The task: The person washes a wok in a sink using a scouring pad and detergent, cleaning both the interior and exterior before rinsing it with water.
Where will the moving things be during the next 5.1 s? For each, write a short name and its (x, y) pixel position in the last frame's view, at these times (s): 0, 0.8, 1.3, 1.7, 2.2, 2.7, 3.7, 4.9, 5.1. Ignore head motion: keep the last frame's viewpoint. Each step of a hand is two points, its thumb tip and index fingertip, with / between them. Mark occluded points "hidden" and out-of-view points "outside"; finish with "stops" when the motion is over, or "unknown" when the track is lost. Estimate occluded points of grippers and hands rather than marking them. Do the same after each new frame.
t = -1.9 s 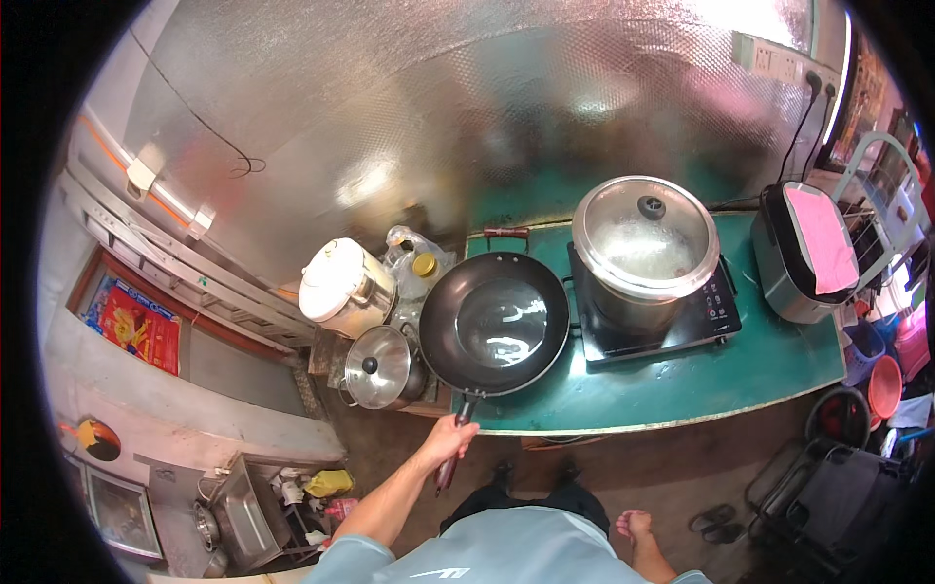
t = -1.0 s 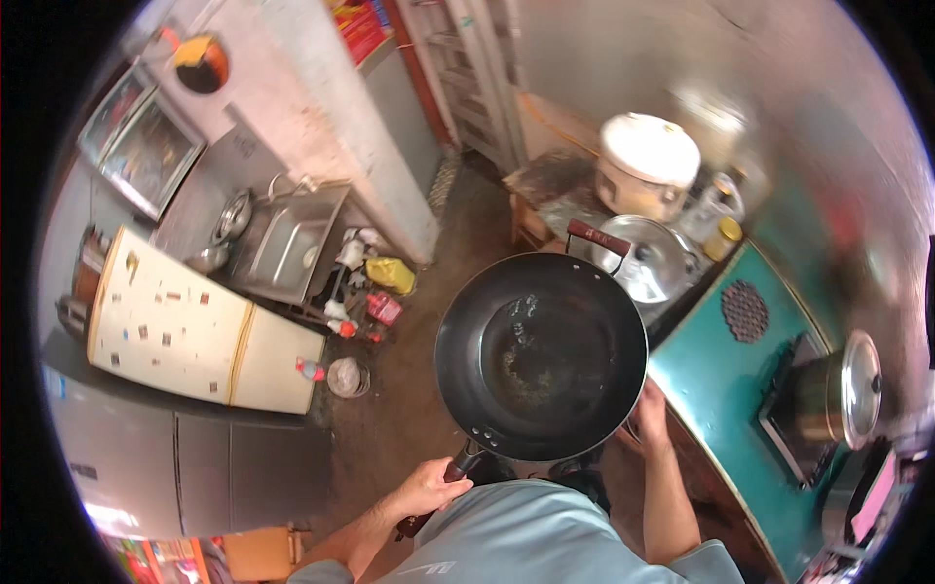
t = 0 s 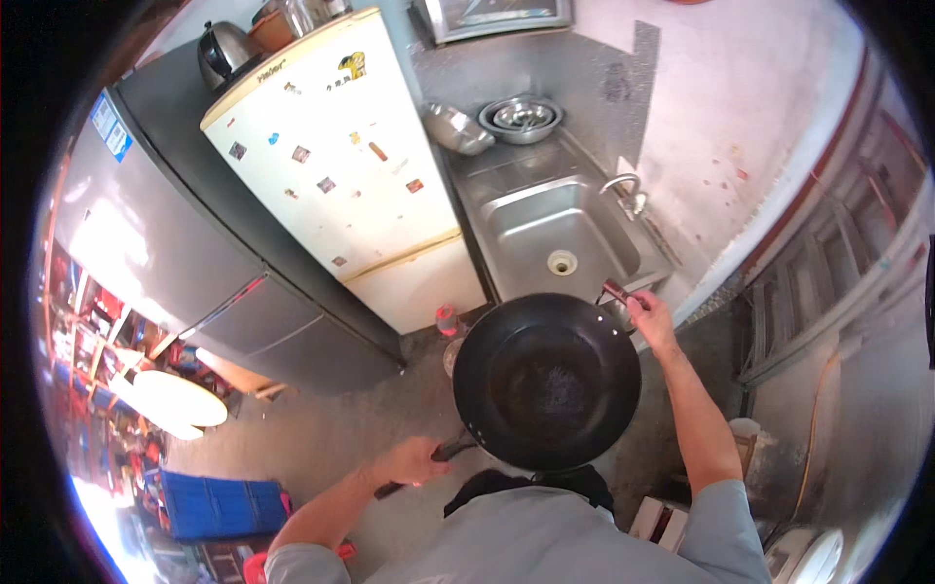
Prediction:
black wok with red-brown handles: (546, 381) (587, 310) (599, 304) (580, 297) (545, 259) (548, 258) (558, 255) stops
steel wool scouring pad: (615, 83) (615, 83) (615, 83) (615, 83) (615, 83) (615, 83) (617, 73) (582, 247) (596, 280)
left hand: (447, 469)/(434, 469) (468, 300)/(465, 298) (480, 304)/(471, 308) (478, 295)/(470, 293) (476, 298)/(467, 298) (514, 312)/(503, 311) (529, 316)/(524, 304) (574, 262)/(573, 260) (587, 289)/(580, 289)
right hand: (628, 298)/(628, 296) (653, 237)/(660, 243) (658, 226)/(673, 231) (648, 242)/(656, 251) (614, 255)/(615, 256) (619, 283)/(617, 284) (617, 85)/(613, 80) (601, 239)/(589, 239) (608, 280)/(601, 277)

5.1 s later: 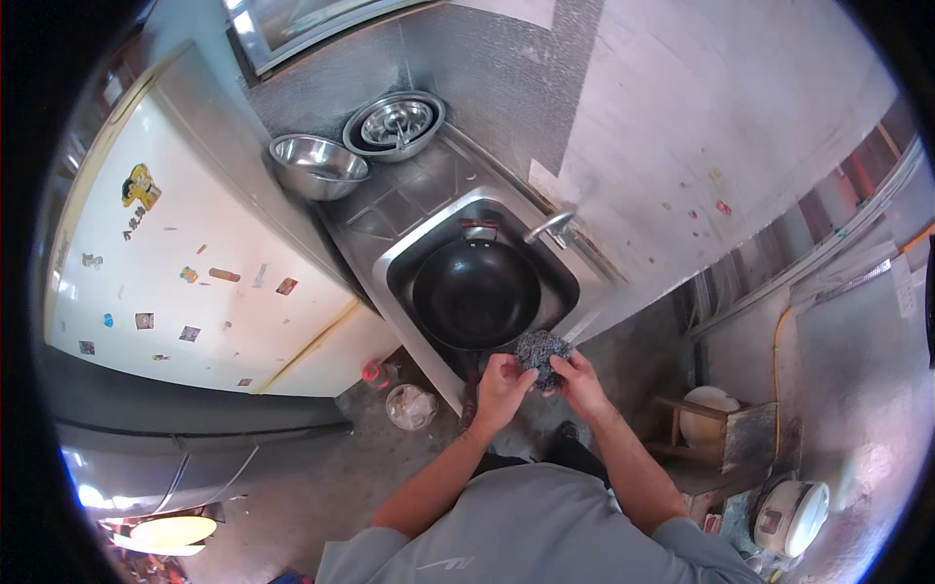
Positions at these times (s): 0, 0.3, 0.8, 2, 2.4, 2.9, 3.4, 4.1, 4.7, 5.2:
steel wool scouring pad: (541, 358) (560, 397) (548, 413) (502, 385) (508, 394) (563, 426) (548, 334) (507, 316) (490, 290) (465, 326)
left hand: (531, 367)/(521, 364) (553, 410)/(537, 409) (530, 410)/(521, 399) (492, 389)/(498, 365) (497, 389)/(499, 367) (489, 452)/(486, 437) (448, 431)/(437, 425) (484, 410)/(462, 398) stops
right hand: (555, 354)/(544, 345) (565, 387)/(555, 382) (546, 411)/(542, 407) (501, 382)/(501, 376) (508, 393)/(506, 388) (563, 421)/(559, 416) (551, 322)/(540, 316) (512, 319)/(504, 313) (496, 296)/(486, 286) (471, 316)/(459, 315)

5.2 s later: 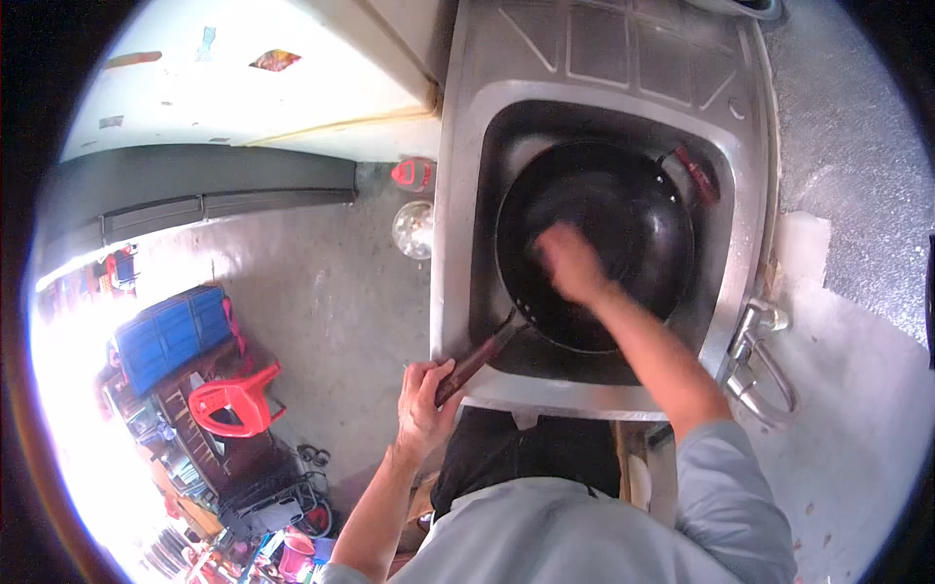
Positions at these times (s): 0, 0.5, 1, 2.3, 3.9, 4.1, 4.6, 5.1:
steel wool scouring pad: (544, 251) (546, 268) (606, 243) (596, 217) (542, 272) (573, 236) (522, 266) (513, 267)
right hand: (561, 242)/(550, 227) (559, 277)/(544, 264) (606, 253)/(602, 230) (597, 224)/(592, 204) (582, 258)/(574, 241) (584, 244)/(582, 225) (533, 272)/(532, 249) (518, 277)/(520, 261)

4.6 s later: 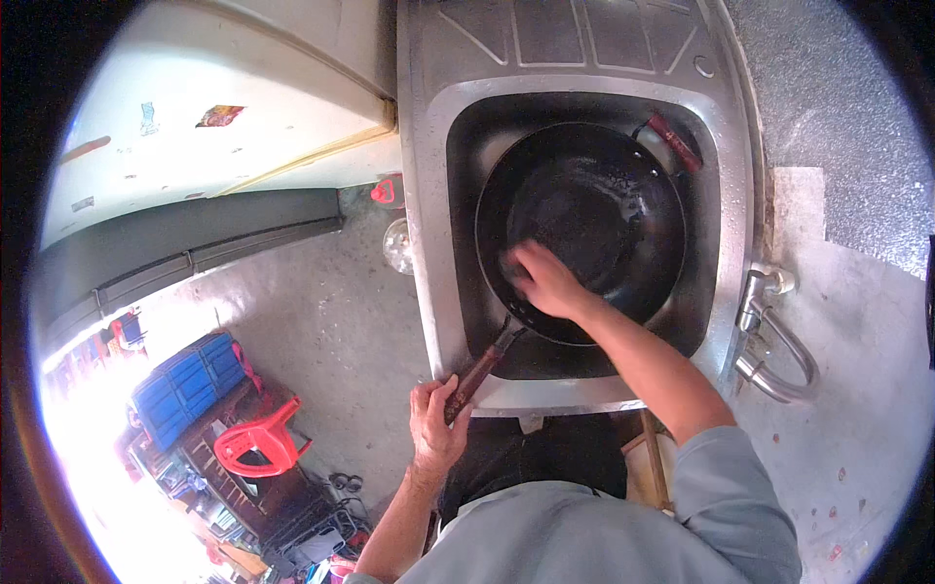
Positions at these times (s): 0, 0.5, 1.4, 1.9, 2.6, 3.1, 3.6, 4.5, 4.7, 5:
steel wool scouring pad: (514, 266) (504, 270) (547, 137) (523, 308) (576, 150) (662, 212) (676, 227) (540, 308) (644, 260) (636, 247)
right hand: (527, 270)/(521, 247) (511, 279)/(510, 262) (538, 130)/(557, 131) (516, 311)/(514, 291) (578, 155)/(583, 148) (647, 214)/(649, 204) (674, 248)/(672, 236) (563, 318)/(555, 303) (634, 287)/(623, 275) (623, 274)/(615, 259)

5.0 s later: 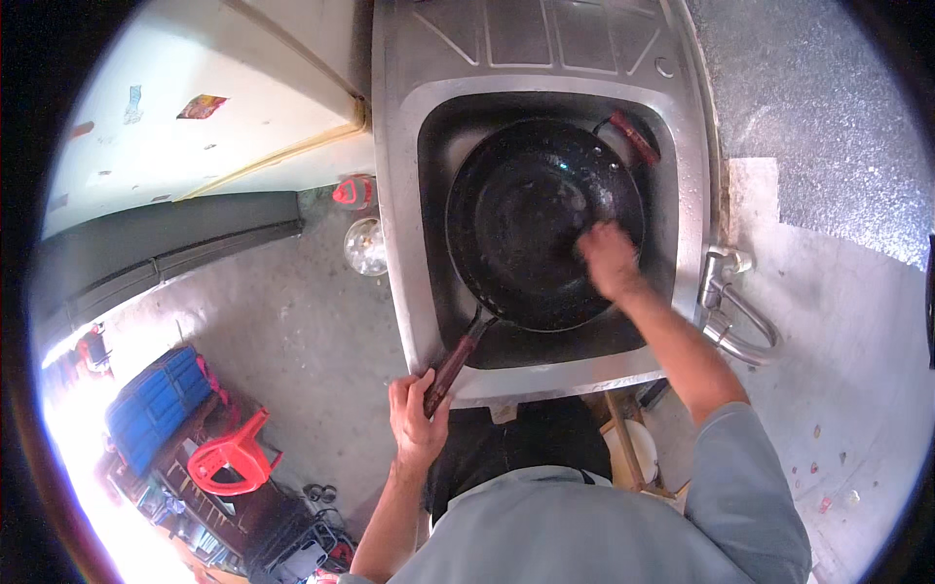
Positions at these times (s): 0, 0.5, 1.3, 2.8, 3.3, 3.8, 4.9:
steel wool scouring pad: (590, 239) (590, 209) (474, 292) (569, 162) (561, 193) (528, 220) (554, 244)
right hand: (579, 266)/(571, 251) (589, 226)/(588, 217) (480, 314)/(482, 296) (556, 179)/(555, 169) (552, 212)/(542, 195) (532, 239)/(518, 224) (559, 261)/(549, 244)

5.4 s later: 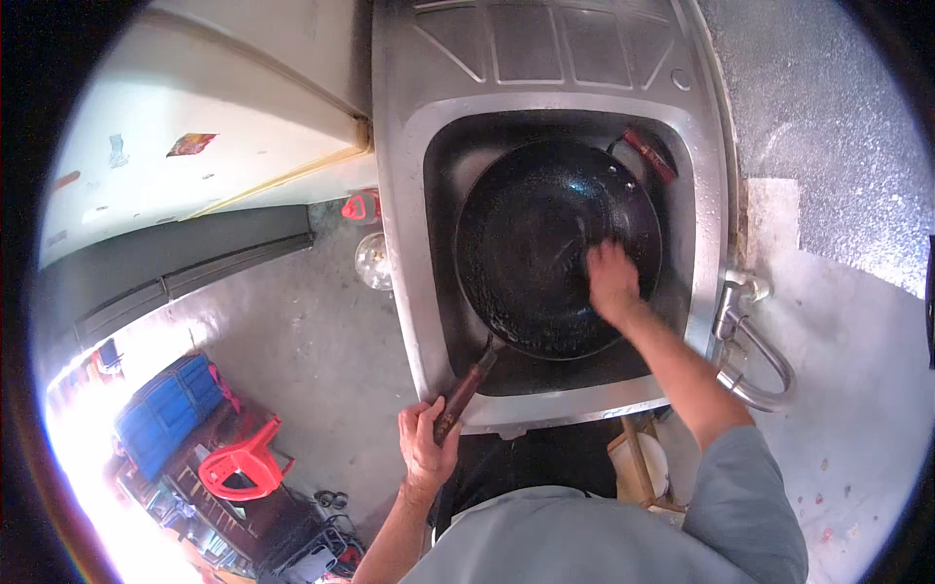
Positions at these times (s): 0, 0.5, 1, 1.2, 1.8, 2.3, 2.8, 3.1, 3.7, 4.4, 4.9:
steel wool scouring pad: (599, 254) (603, 174) (510, 183) (612, 187) (613, 159) (583, 170) (613, 210) (592, 143) (493, 162) (512, 337) (469, 267)
right hand: (590, 266)/(584, 248) (592, 157)/(602, 162) (528, 186)/(524, 172) (606, 204)/(603, 193) (617, 178)/(610, 168) (586, 183)/(582, 169) (612, 211)/(609, 197) (596, 167)/(591, 154) (507, 178)/(493, 156) (518, 342)/(509, 331) (480, 273)/(477, 259)

